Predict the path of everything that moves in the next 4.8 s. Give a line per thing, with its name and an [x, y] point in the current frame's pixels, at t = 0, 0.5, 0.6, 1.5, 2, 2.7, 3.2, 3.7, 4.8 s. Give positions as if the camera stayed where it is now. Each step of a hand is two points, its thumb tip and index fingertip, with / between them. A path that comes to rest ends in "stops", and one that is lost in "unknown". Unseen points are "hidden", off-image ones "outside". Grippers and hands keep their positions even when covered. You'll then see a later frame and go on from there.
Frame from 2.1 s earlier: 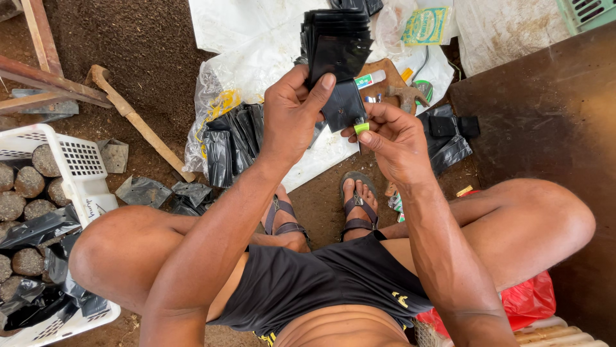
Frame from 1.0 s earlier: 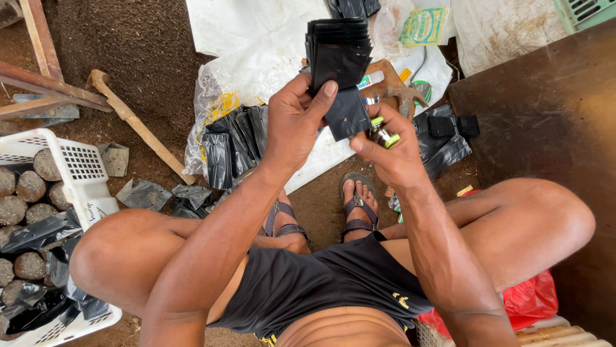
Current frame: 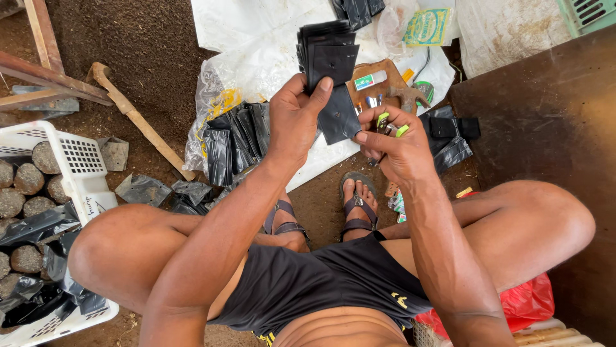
thick stack of black plastic bags: [329, 75] [320, 60] [322, 60] [337, 66] [337, 66] [332, 85] [271, 106] [211, 180] [170, 214]
small lime-green stapler: [391, 127] [355, 131] [357, 130] [361, 128] [380, 131] [381, 119] [303, 112] [228, 182] hidden
thin stack of black plastic bags: hidden [310, 135] [310, 135] [310, 135] [310, 135] [310, 135] [310, 135] [310, 135] [263, 118]
left hand: [328, 81]/[330, 88] [317, 71]/[321, 75] [319, 70]/[324, 73] [334, 81]/[335, 86] [334, 81]/[334, 88] [324, 94]/[337, 91] [260, 89]/[236, 70] unknown
right hand: [360, 138]/[362, 119] [353, 142]/[351, 116] [354, 141]/[354, 115] [359, 138]/[359, 115] [388, 124]/[361, 105] [400, 97]/[361, 92] [277, 120]/[283, 119] [209, 191]/[217, 184] [305, 124]/[294, 103]

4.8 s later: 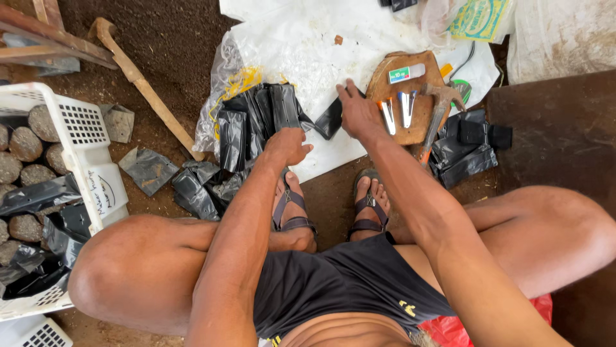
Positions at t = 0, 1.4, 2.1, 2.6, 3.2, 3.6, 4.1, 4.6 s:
small lime-green stapler: hidden [480, 145] [469, 163] [485, 171] [489, 172] [477, 176] stops
thin stack of black plastic bags: [333, 115] [436, 137] [477, 184] [474, 191] [472, 193] [463, 198] [461, 207] [466, 206]
left hand: [312, 147]/[304, 138] [384, 107]/[382, 80] [435, 165]/[426, 128] [432, 176]/[442, 132] [411, 153]/[422, 127] [440, 191]/[431, 169] [420, 163]/[423, 164] [414, 155]/[418, 155]
right hand: [351, 114]/[341, 89] [453, 140]/[445, 115] [427, 156]/[439, 158] [445, 161]/[452, 160] [450, 159]/[457, 156] [438, 166]/[444, 170] [436, 174]/[440, 171] [441, 169]/[442, 170]

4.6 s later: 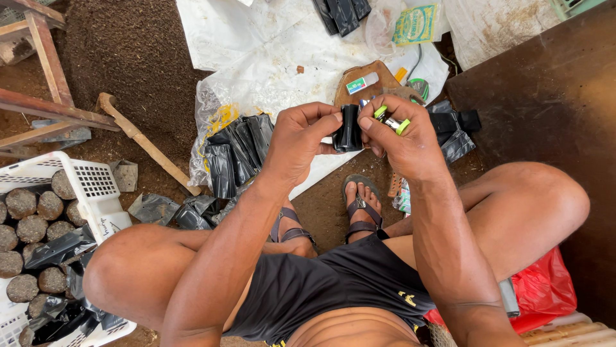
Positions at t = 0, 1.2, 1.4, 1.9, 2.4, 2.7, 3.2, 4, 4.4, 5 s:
small lime-green stapler: [391, 120] [389, 125] [389, 125] [386, 127] [384, 128] [383, 128] [381, 129] [387, 129] [383, 133] [379, 132]
left hand: [337, 117]/[344, 118] [348, 124]/[344, 117] [348, 125]/[344, 119] [347, 125]/[345, 120] [348, 126]/[346, 121] [347, 124]/[342, 122] [345, 122]/[340, 117] [340, 127]/[340, 111] [340, 124]/[338, 108] [344, 129]/[342, 109]
right hand: [360, 123]/[363, 124] [355, 126]/[363, 122] [358, 128]/[362, 125] [355, 136]/[360, 128] [359, 129]/[362, 127] [360, 125]/[365, 124] [357, 124]/[362, 124] [358, 129]/[361, 119] [361, 129]/[360, 123] [354, 134]/[360, 129]

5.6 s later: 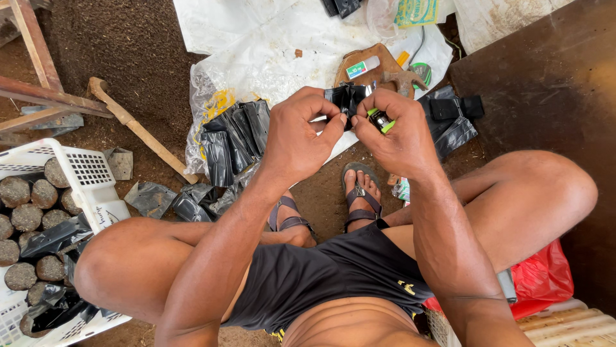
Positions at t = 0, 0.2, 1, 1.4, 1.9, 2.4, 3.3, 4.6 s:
small lime-green stapler: [380, 120] [380, 121] [379, 129] [377, 144] [389, 111] [386, 116] [388, 130] [397, 118]
thin stack of black plastic bags: [347, 102] [349, 103] [345, 118] [338, 103] [331, 84] [335, 89] [326, 67] [323, 66]
left hand: [341, 117]/[338, 117] [342, 120]/[339, 119] [333, 99]/[332, 100] [325, 110]/[332, 86] [329, 108]/[330, 81] [329, 106]/[333, 77] [338, 121]/[345, 83] [339, 106]/[342, 79]
right hand: [357, 121]/[365, 119] [358, 121]/[367, 120] [357, 130]/[364, 121] [351, 139]/[350, 132] [358, 113]/[366, 88] [361, 120]/[364, 115] [356, 114]/[357, 108] [361, 113]/[369, 95]

